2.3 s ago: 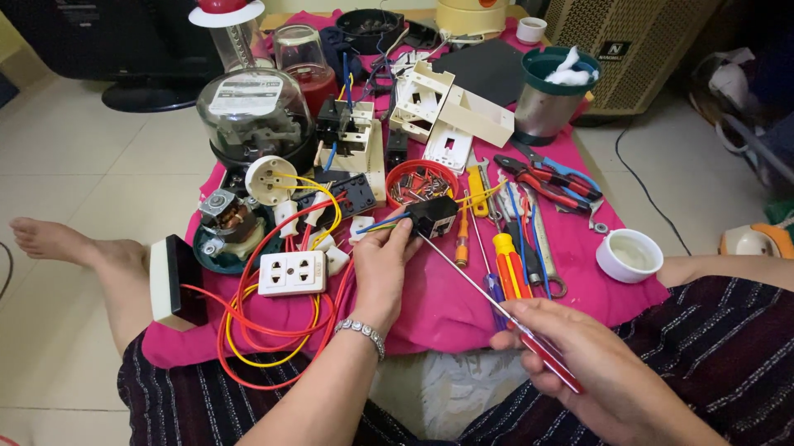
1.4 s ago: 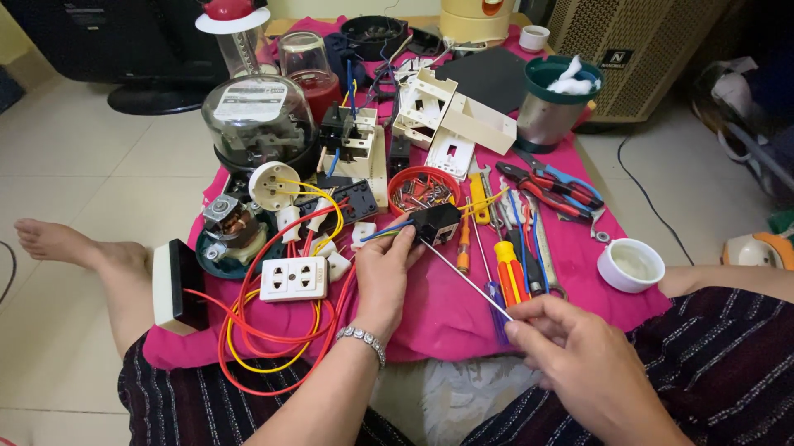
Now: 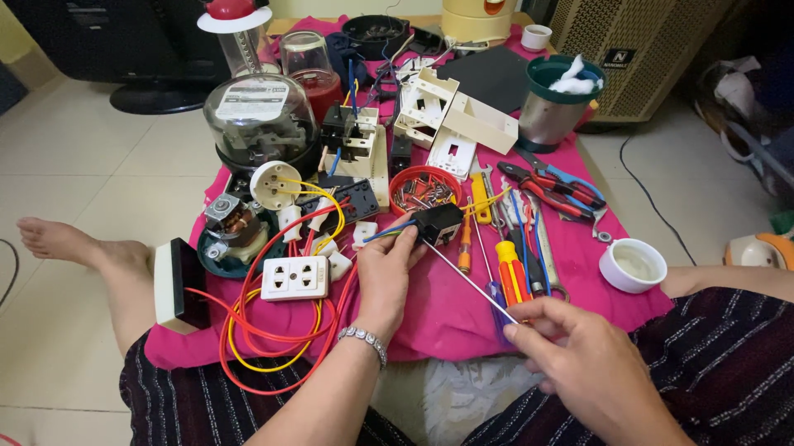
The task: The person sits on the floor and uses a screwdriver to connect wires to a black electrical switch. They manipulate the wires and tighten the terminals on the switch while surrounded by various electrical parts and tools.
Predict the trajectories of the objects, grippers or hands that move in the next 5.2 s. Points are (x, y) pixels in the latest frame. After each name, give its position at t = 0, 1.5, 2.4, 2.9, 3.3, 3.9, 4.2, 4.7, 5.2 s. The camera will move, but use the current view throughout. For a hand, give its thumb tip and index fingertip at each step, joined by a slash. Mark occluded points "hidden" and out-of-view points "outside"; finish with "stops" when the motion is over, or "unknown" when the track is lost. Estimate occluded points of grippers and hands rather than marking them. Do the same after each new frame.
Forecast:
right hand: (511, 334)/(509, 330) (498, 341)/(496, 323) (503, 334)/(492, 316) (511, 318)/(487, 330) (507, 321)/(483, 312) (504, 321)/(481, 313) (503, 323)/(482, 313) (501, 330)/(487, 311) (506, 319)/(476, 307)

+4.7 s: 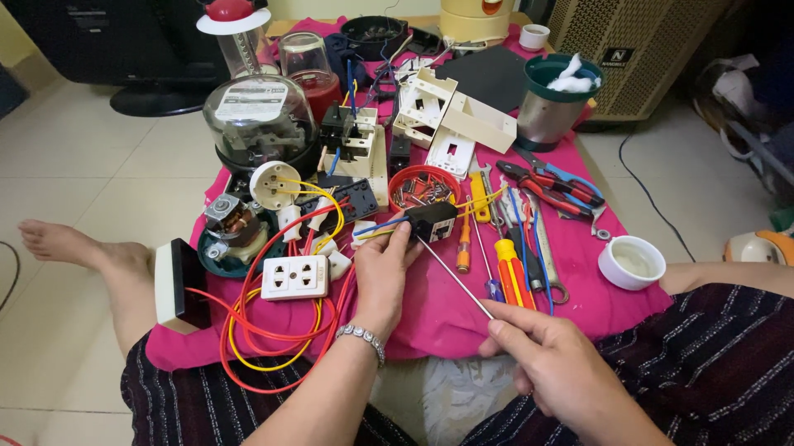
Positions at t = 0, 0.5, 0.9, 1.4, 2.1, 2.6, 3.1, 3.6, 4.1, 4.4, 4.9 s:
long red-handled screwdriver: (491, 318) (495, 315) (489, 316) (485, 315) (480, 311) (476, 314) (478, 316) (479, 317) (484, 305) (483, 256) (488, 214)
black switch with blue and yellow wires: (431, 222) (432, 222) (431, 220) (431, 222) (427, 221) (427, 224) (427, 221) (423, 222) (419, 216) (408, 209) (433, 220)
left hand: (403, 227)/(412, 222) (403, 229)/(415, 233) (402, 226)/(410, 224) (401, 227)/(413, 228) (398, 226)/(412, 228) (398, 228)/(410, 228) (399, 228)/(412, 231) (396, 226)/(408, 227) (389, 225)/(400, 224) (377, 219)/(386, 218) (396, 221)/(407, 236)
right hand: (500, 329)/(486, 310) (505, 317)/(475, 306) (507, 319)/(477, 302) (489, 335)/(473, 305) (494, 318)/(460, 305) (482, 317)/(449, 304) (483, 319)/(456, 309) (479, 307)/(443, 311) (488, 304)/(460, 334) (464, 263)/(457, 269) (449, 217)/(455, 225)

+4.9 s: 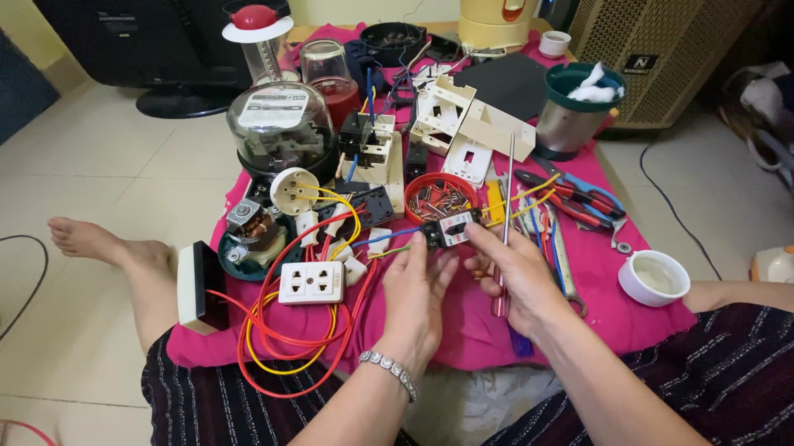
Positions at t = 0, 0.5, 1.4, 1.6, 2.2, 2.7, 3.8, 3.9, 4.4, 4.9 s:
long red-handled screwdriver: (507, 225) (524, 230) (522, 231) (522, 231) (532, 228) (531, 229) (535, 229) (534, 229) stops
black switch with blue and yellow wires: (452, 229) (466, 232) (464, 235) (462, 235) (473, 232) (473, 232) (477, 225) (475, 227) stops
left hand: (414, 229)/(425, 245) (433, 238)/(438, 244) (405, 230)/(412, 241) (403, 230)/(411, 237) (386, 234)/(395, 232) (374, 234)/(393, 229) (403, 223)/(409, 224) (423, 229)/(429, 234) (428, 235)/(430, 242) (428, 237)/(430, 244)
right hand: (468, 227)/(474, 235) (480, 230)/(489, 236) (478, 234)/(490, 236) (478, 234)/(489, 238) (483, 228)/(498, 236) (483, 229)/(496, 237) (490, 220)/(505, 240) (487, 220)/(504, 240) (483, 223)/(498, 239) (482, 224)/(495, 239)

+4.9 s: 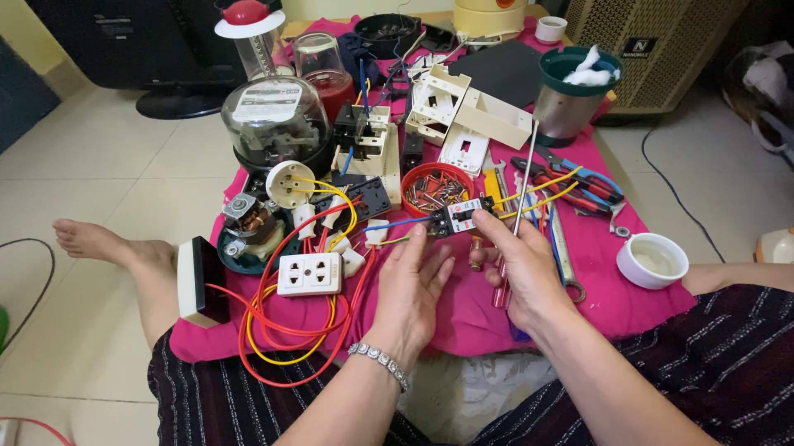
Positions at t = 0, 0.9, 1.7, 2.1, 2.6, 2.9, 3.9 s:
long red-handled screwdriver: (520, 213) (519, 214) (516, 215) (516, 214) (524, 212) (568, 201) (556, 240)
black switch with blue and yellow wires: (462, 216) (461, 218) (460, 215) (459, 212) (433, 211) (398, 221) (440, 242)
left hand: (419, 226)/(423, 234) (420, 227)/(422, 231) (435, 226)/(438, 228) (437, 226)/(437, 226) (405, 214)/(415, 218) (361, 212)/(383, 227) (335, 222)/(378, 208)
right hand: (473, 211)/(487, 226) (472, 211)/(488, 226) (471, 211)/(485, 224) (470, 212)/(484, 227) (487, 204)/(492, 220) (537, 189)/(533, 201) (554, 271)/(537, 280)

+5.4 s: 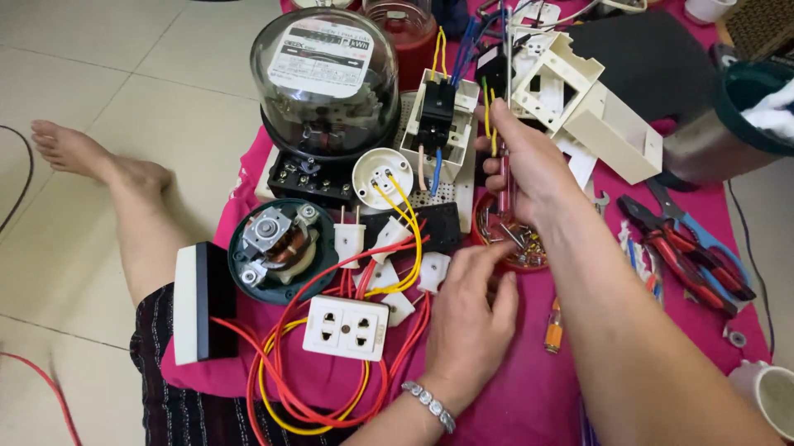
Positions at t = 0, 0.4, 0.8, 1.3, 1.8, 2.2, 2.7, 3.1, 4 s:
long red-handled screwdriver: (507, 124) (552, 131) (528, 137) (546, 157) (488, 212) (484, 219) (501, 248) (507, 308) (496, 309)
black switch with blue and yellow wires: (494, 69) (387, 83) stops
black switch without wires: hidden hidden (512, 146) (500, 177) (456, 224) (423, 232) (419, 218) (413, 216) (419, 219)
left hand: (509, 282)/(510, 246) (519, 293)/(527, 259) (520, 299)/(529, 265) (491, 274)/(494, 245) (453, 229)/(443, 213) (421, 219)/(423, 220) (434, 223)/(409, 208) (382, 214)/(405, 199) (384, 219)/(410, 206)
right hand: (500, 103)/(478, 113) (530, 153)/(524, 153) (496, 162)/(527, 164) (515, 172)/(515, 170) (454, 250)/(470, 212) (465, 258)/(458, 226) (498, 269)/(497, 235) (517, 333)/(494, 300) (506, 326)/(488, 302)

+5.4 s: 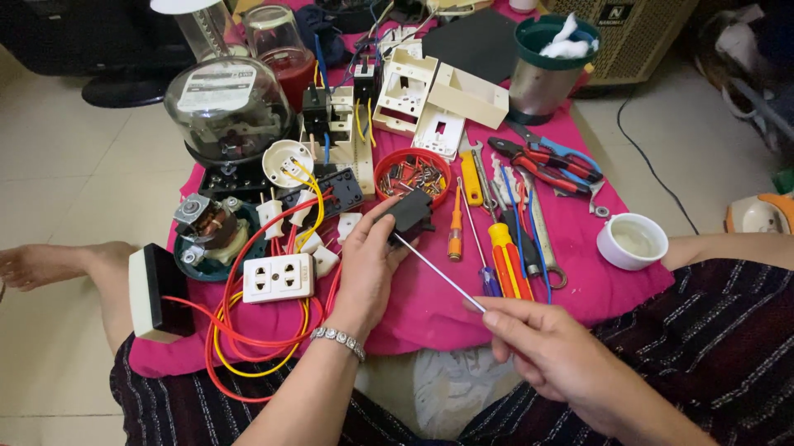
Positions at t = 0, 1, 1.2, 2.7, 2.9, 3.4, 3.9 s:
long red-handled screwdriver: (481, 308) (481, 310) (486, 310) (495, 294) stops
right hand: (493, 318)/(474, 310) (492, 328)/(472, 316) (492, 333)/(475, 303) (505, 314)/(493, 294) (503, 311)/(495, 297) (504, 320)/(490, 293) (504, 319)/(492, 285)

